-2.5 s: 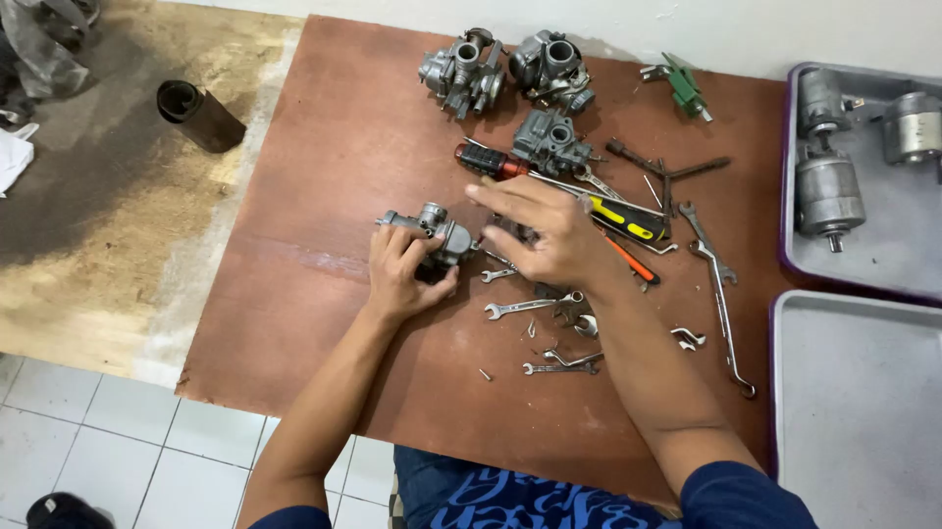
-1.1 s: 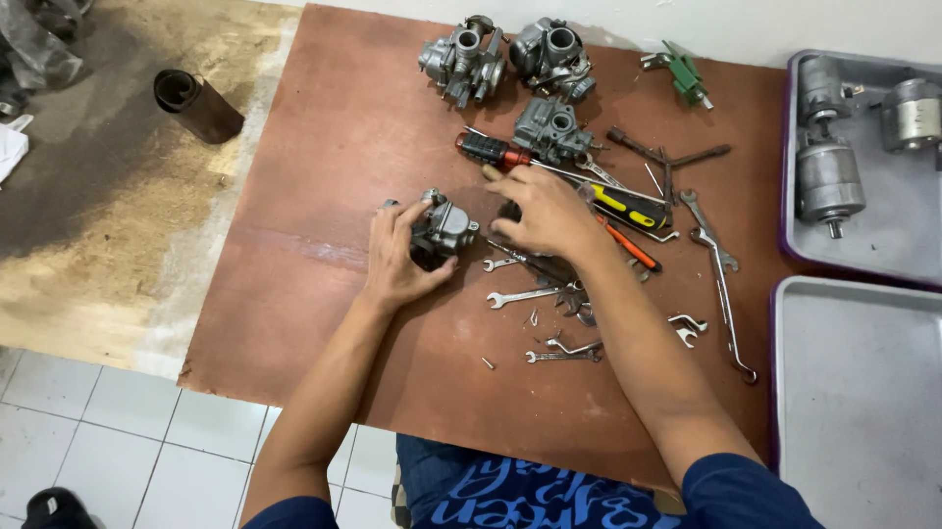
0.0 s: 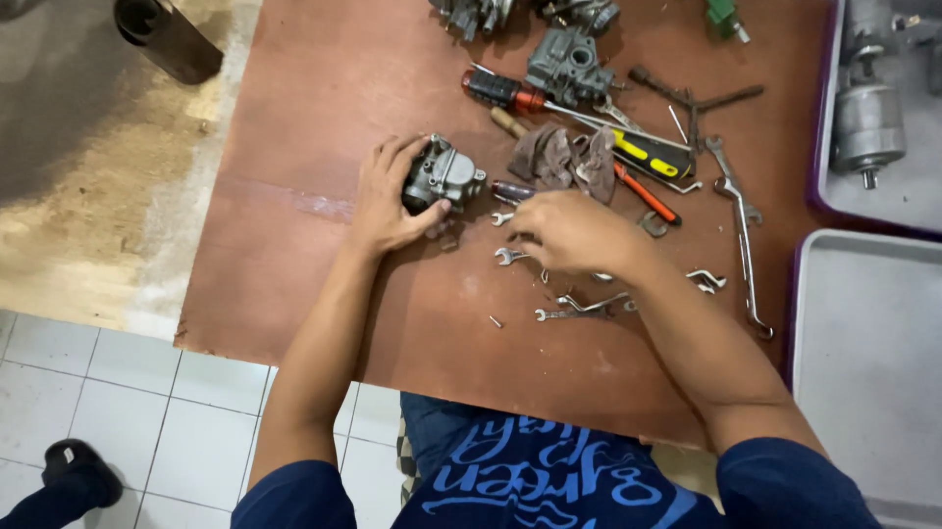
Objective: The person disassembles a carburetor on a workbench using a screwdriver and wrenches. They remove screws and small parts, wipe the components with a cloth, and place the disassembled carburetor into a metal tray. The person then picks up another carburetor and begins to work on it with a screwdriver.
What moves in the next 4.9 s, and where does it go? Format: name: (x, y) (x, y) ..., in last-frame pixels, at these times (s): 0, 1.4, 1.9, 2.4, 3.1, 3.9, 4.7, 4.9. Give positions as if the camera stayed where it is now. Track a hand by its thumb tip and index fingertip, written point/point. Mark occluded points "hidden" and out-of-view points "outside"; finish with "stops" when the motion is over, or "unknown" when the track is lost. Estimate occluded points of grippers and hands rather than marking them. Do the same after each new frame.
small silver screw: (495, 320) hidden hidden hidden (542, 159) hidden hidden hidden
right hand: (526, 250)/(522, 241) (445, 179)/(435, 180) (444, 180)/(438, 184) (440, 185)/(436, 178) (556, 168)/(545, 155) (712, 124)/(701, 110) (691, 151)/(690, 137) (717, 157)/(724, 150)

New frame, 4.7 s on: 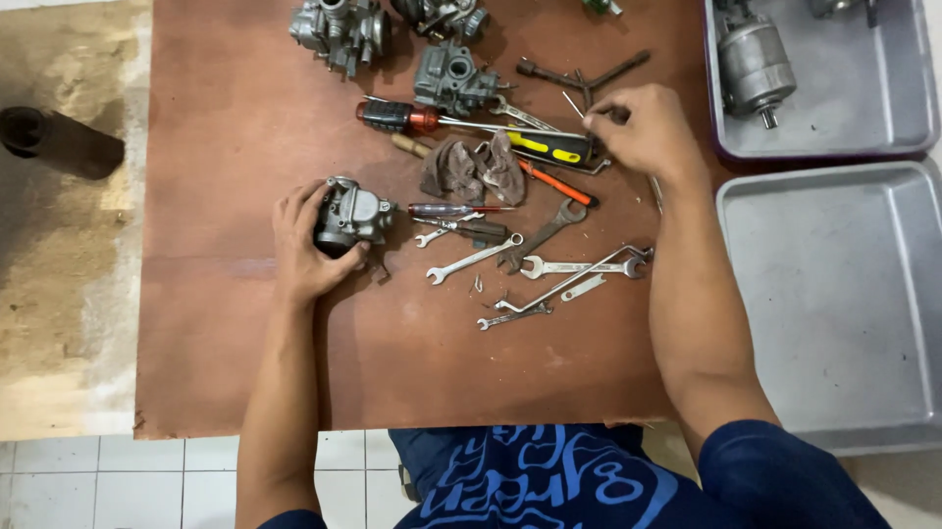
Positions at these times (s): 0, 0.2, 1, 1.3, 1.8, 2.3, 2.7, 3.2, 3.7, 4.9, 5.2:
brown cloth rag: (474, 169) (474, 169) (467, 165) (494, 141) (580, 136) (541, 177) stops
right hand: (596, 126)/(593, 112) (622, 126)/(630, 117) (512, 193)/(520, 189) (557, 135)/(557, 128) (629, 80)/(629, 73) (514, 281)/(503, 281) (510, 292)/(506, 293) (434, 244)/(420, 240) (343, 227)/(333, 230) (378, 218)/(346, 227) (383, 207)/(351, 214)

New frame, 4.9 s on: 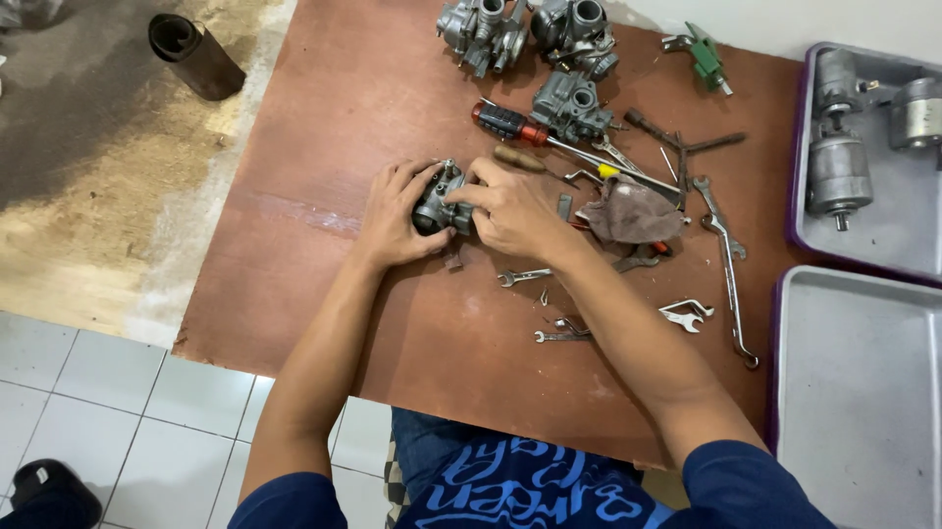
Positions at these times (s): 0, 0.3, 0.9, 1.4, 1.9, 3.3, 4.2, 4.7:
small red and clear screwdriver: (539, 215) (539, 215) (539, 215) hidden hidden hidden (530, 215) (534, 156)
right hand: (482, 206)/(451, 206) (486, 198)/(456, 196) (494, 182)/(482, 161) (473, 182)/(471, 170) (458, 194)/(448, 196) (447, 202)/(448, 196) (539, 219)/(547, 209) (531, 171)/(542, 143)

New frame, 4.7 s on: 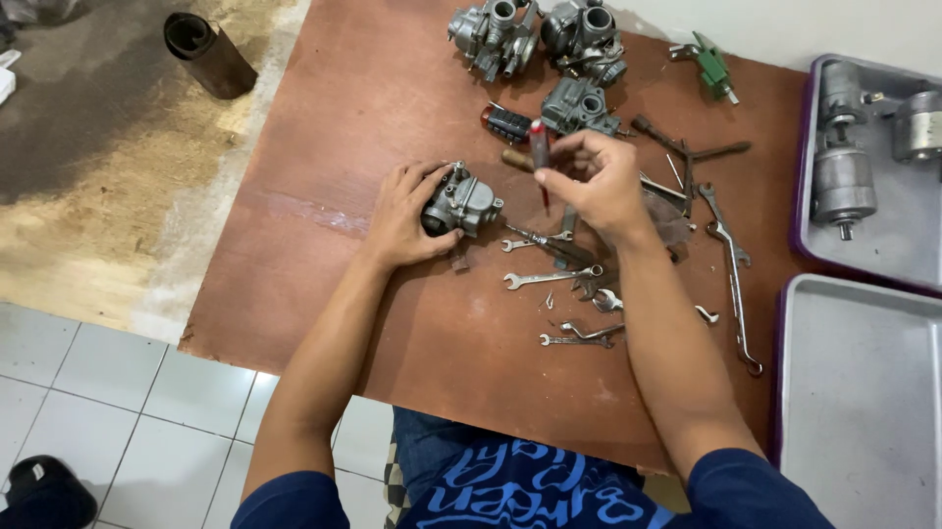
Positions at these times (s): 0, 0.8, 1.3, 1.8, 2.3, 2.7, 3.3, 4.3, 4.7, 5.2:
small red and clear screwdriver: (542, 162) (472, 152) (465, 157) (460, 165) (455, 171) (458, 170) (463, 171) stops
right hand: (537, 177)/(548, 150) (465, 165)/(484, 126) (456, 167)/(473, 106) (441, 180)/(452, 120) (449, 172)/(445, 136) (450, 163)/(448, 136) (451, 173)/(452, 140) (462, 152)/(457, 127) (469, 146)/(454, 127) (470, 152)/(448, 138)

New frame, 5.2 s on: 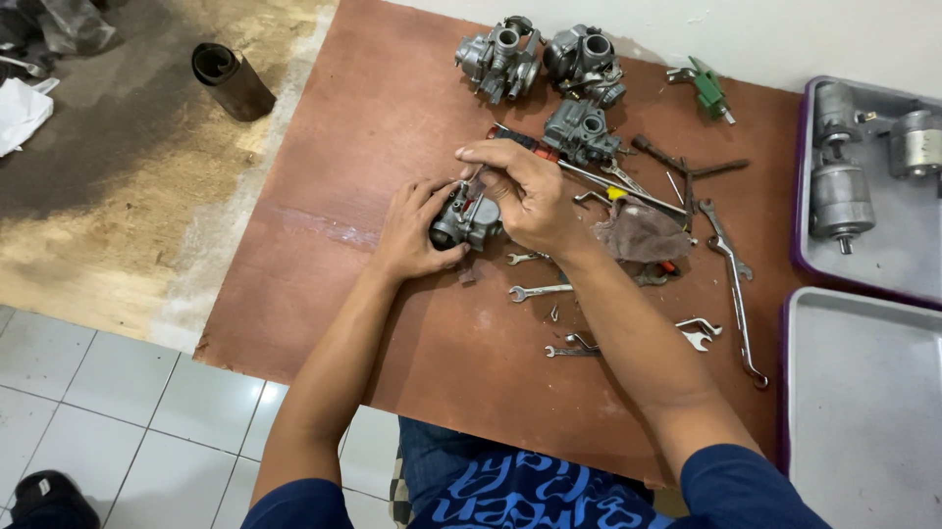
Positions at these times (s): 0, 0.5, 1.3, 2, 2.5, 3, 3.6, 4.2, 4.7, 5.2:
left hand: (466, 251)/(462, 184) (467, 250)/(461, 183) (464, 250)/(460, 184) (464, 249)/(459, 183) (465, 250)/(461, 182) (466, 250)/(462, 183) (466, 250)/(461, 182) (466, 251)/(460, 181) (468, 235)/(465, 187) (467, 228)/(466, 208)
right hand: (478, 168)/(457, 154) (481, 166)/(462, 145) (458, 174)/(455, 145) (465, 183)/(457, 158) (460, 182)/(452, 153) (465, 183)/(457, 157) (486, 161)/(473, 146) (477, 167)/(463, 150) (483, 164)/(460, 160) (475, 169)/(456, 160)

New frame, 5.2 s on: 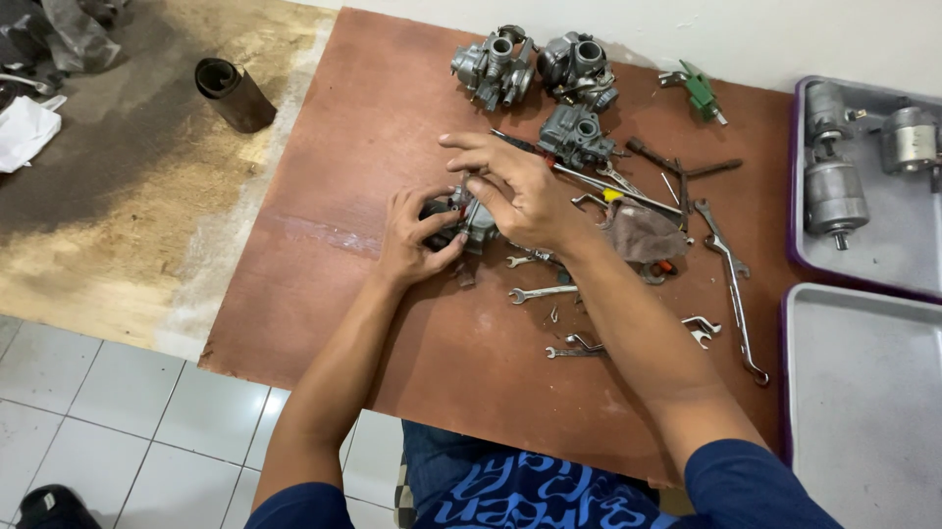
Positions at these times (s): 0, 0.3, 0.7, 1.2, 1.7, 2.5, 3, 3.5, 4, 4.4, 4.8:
right hand: (470, 174)/(450, 166) (447, 194)/(441, 169) (454, 185)/(446, 158) (456, 186)/(450, 162) (457, 185)/(446, 159) (464, 178)/(435, 158) (455, 176)/(439, 166) (451, 185)/(445, 161) (456, 184)/(438, 167) (463, 185)/(442, 154) (474, 181)/(450, 161)

